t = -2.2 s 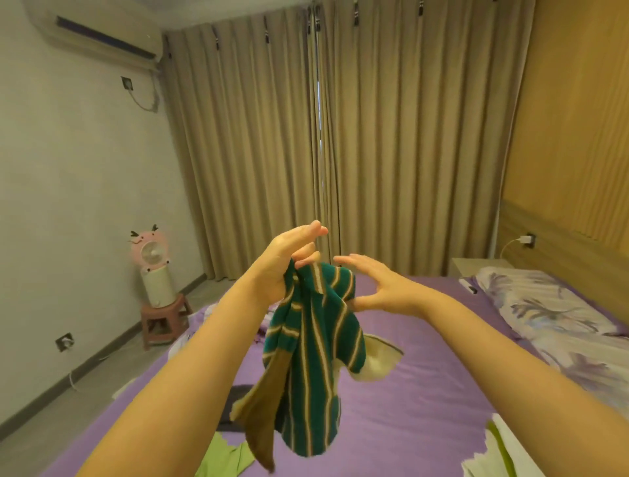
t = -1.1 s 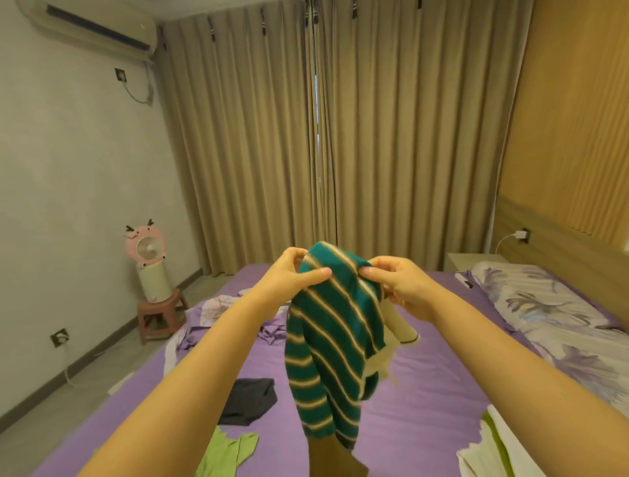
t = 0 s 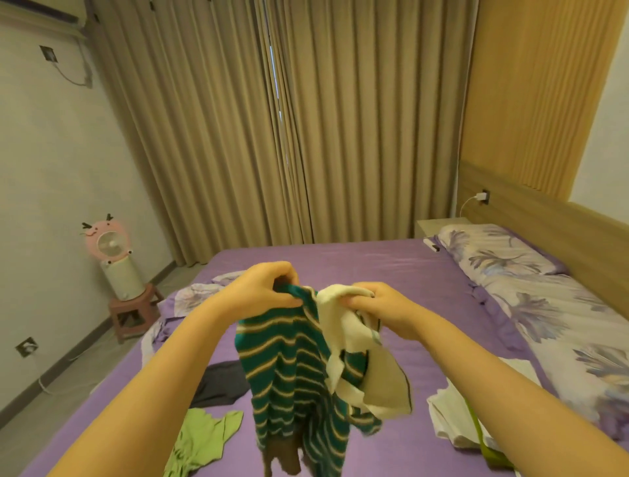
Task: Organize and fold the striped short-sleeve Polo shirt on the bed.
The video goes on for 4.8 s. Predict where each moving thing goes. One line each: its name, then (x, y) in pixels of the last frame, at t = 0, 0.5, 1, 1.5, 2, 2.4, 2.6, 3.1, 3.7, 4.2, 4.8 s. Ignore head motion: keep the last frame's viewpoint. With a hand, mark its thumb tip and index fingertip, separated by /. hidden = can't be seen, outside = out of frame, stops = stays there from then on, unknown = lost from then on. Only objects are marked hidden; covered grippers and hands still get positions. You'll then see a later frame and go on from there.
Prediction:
green striped polo shirt: (307, 372) (300, 338) (244, 314) (231, 320) (253, 373) (264, 420) (276, 434) (287, 471) (304, 463) (317, 445) (319, 441)
left hand: (302, 296)/(297, 291) (280, 227)/(281, 233) (253, 209)/(252, 214) (218, 185)/(219, 192) (180, 266)/(185, 269) (203, 340)/(210, 342) (204, 354)/(209, 361) (251, 404)/(252, 413) (284, 400)/(283, 407) (309, 382)/(309, 383) (311, 384)/(311, 386)
right hand: (341, 299)/(342, 308) (350, 283)/(340, 298) (298, 327)/(301, 305) (269, 325)/(261, 296) (313, 290)/(308, 286) (329, 309)/(328, 314) (330, 315)/(331, 317) (333, 394)/(337, 400) (349, 398)/(354, 404) (352, 381)/(350, 385) (338, 396)/(336, 393)

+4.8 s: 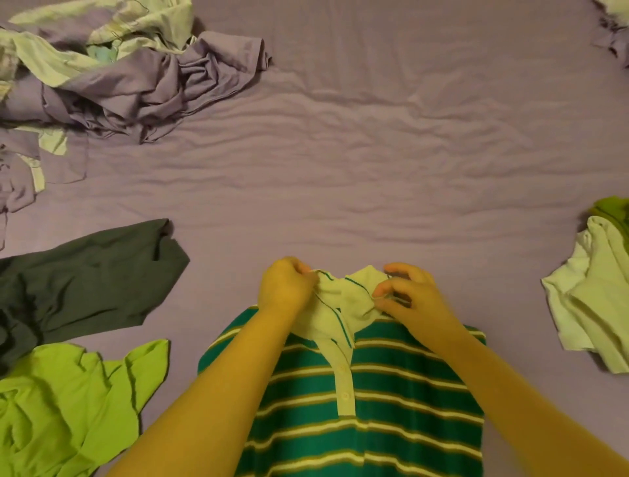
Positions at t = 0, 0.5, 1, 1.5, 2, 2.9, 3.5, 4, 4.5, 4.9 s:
green striped polo shirt: (349, 403) (347, 406) (343, 401) (341, 403) (347, 399) (351, 415) (377, 415) (324, 409) (374, 429) (359, 425)
left hand: (309, 272)/(310, 276) (294, 271)/(303, 268) (279, 298)/(268, 257) (275, 321)/(275, 268) (292, 280)/(286, 280) (381, 279)/(376, 284) (433, 319)/(441, 288) (409, 375)/(411, 329) (284, 410)/(280, 368) (247, 369)/(234, 358)
right hand: (375, 299)/(373, 299) (370, 277)/(359, 270) (341, 267)/(338, 270) (364, 253)/(359, 257) (361, 255)/(357, 259) (378, 338)/(367, 327) (459, 330)/(466, 312) (427, 349)/(422, 322) (313, 389)/(303, 358) (260, 374)/(249, 340)

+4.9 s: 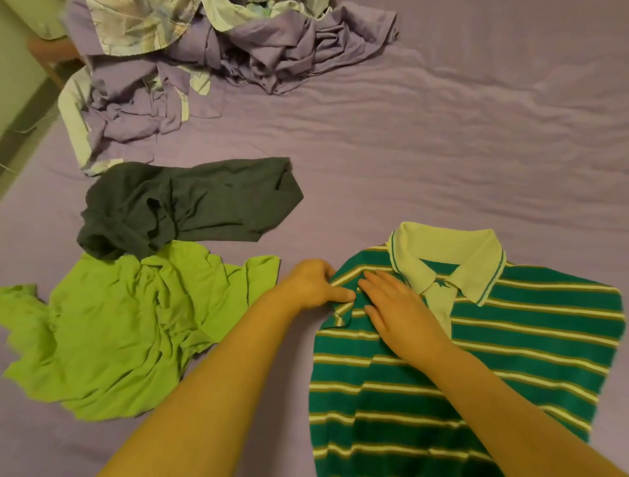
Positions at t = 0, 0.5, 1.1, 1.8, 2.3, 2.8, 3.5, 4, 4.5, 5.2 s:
green striped polo shirt: (457, 364) (440, 366) (439, 391) (457, 448) (451, 448) (449, 422) (451, 356) (444, 320) (442, 317) (439, 320)
left hand: (351, 295)/(335, 286) (314, 264)/(305, 229) outside outside outside outside (392, 294)/(387, 292) (393, 217)/(392, 218) (456, 349)/(441, 307) (592, 410)/(552, 356)
right hand: (363, 301)/(354, 271) (381, 358)/(383, 334) outside outside outside outside (523, 317)/(520, 311) (518, 242)/(516, 238) (481, 332)/(478, 306) (560, 345)/(553, 293)

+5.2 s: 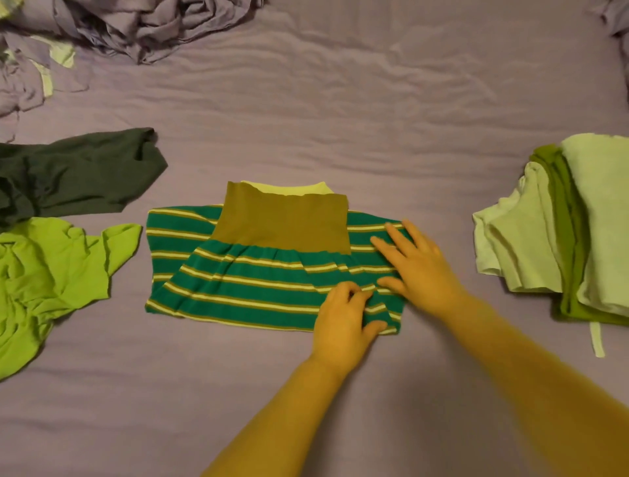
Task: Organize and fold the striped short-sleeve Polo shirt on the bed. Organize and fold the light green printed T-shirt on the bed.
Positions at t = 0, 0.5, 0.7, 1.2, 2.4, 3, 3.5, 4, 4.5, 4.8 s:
green striped polo shirt: (277, 266) (277, 263) (263, 260) (231, 270) (264, 257) (539, 224) (614, 231) outside outside outside
left hand: (388, 323)/(371, 285) (368, 296)/(364, 289) (321, 282)/(330, 283) (149, 298)/(155, 294) (180, 211)/(198, 219) (556, 143)/(557, 164) outside/(602, 193) (626, 237)/(602, 238) outside/(431, 444) outside
right hand: (376, 276)/(374, 232) (378, 238)/(382, 210) (347, 220)/(347, 206) (175, 208)/(189, 199) (266, 221)/(274, 218) outside outside outside (560, 440)/(541, 349) outside

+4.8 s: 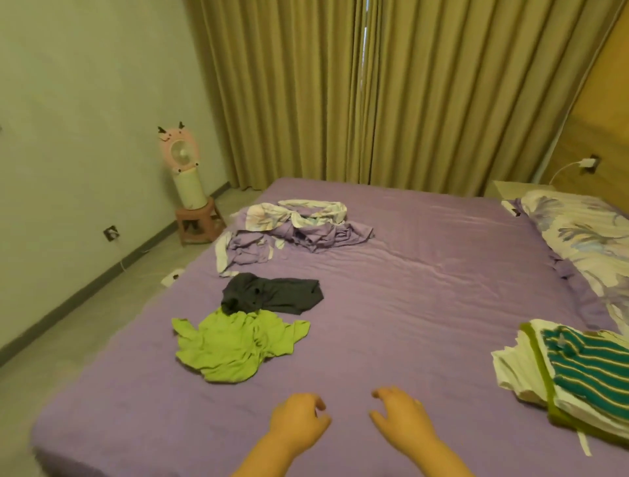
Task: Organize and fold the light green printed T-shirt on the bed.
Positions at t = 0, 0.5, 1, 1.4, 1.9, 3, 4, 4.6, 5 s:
light green printed T-shirt: (236, 343) (236, 343) (236, 343) (236, 343) (248, 364) (246, 258) (288, 298) (359, 306) (394, 285)
left hand: (329, 411)/(324, 402) (172, 421)/(175, 415) (185, 357)/(187, 356) (219, 334)/(219, 334) (229, 329)/(228, 329) (184, 180)/(191, 170) (234, 180)/(240, 207) (380, 167)/(381, 147) (363, 152)/(357, 145)
right hand: (367, 402)/(368, 383) (212, 401)/(222, 382) (240, 345)/(247, 338) (259, 333)/(270, 331) (257, 337)/(260, 341) (266, 170)/(265, 174) (289, 205)/(289, 201) (397, 216)/(404, 192) (437, 197)/(446, 202)

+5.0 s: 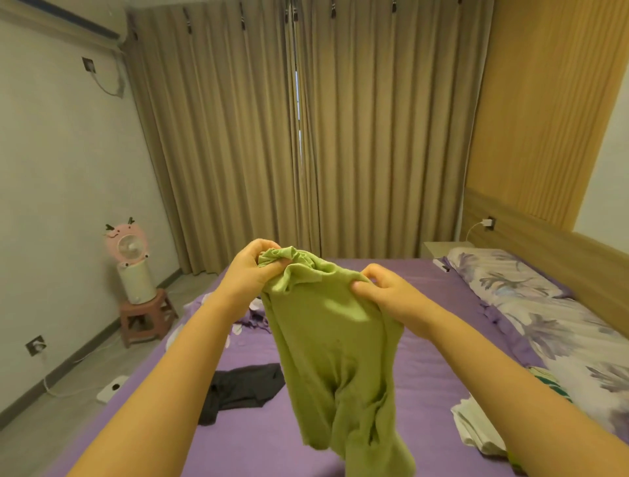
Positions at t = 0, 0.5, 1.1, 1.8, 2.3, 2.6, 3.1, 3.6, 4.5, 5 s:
light green printed T-shirt: (339, 359) (322, 389) (284, 386) (300, 409) (301, 382) (294, 398) (303, 392) (304, 386) (302, 379) (302, 375)
left hand: (290, 257)/(285, 252) (315, 292)/(319, 286) (291, 307)/(294, 321) (307, 322)/(307, 331) (257, 266)/(268, 275) (266, 278)/(266, 287) (321, 306)/(317, 308) (311, 286)/(298, 300) (277, 306)/(291, 304) (294, 312)/(279, 307)
right hand: (349, 286)/(356, 288) (314, 310)/(314, 303) (306, 325)/(315, 319) (309, 324)/(312, 314) (351, 357)/(361, 361) (337, 320)/(342, 313) (327, 313)/(323, 288) (328, 314)/(325, 316) (345, 307)/(329, 307) (335, 309)/(322, 301)

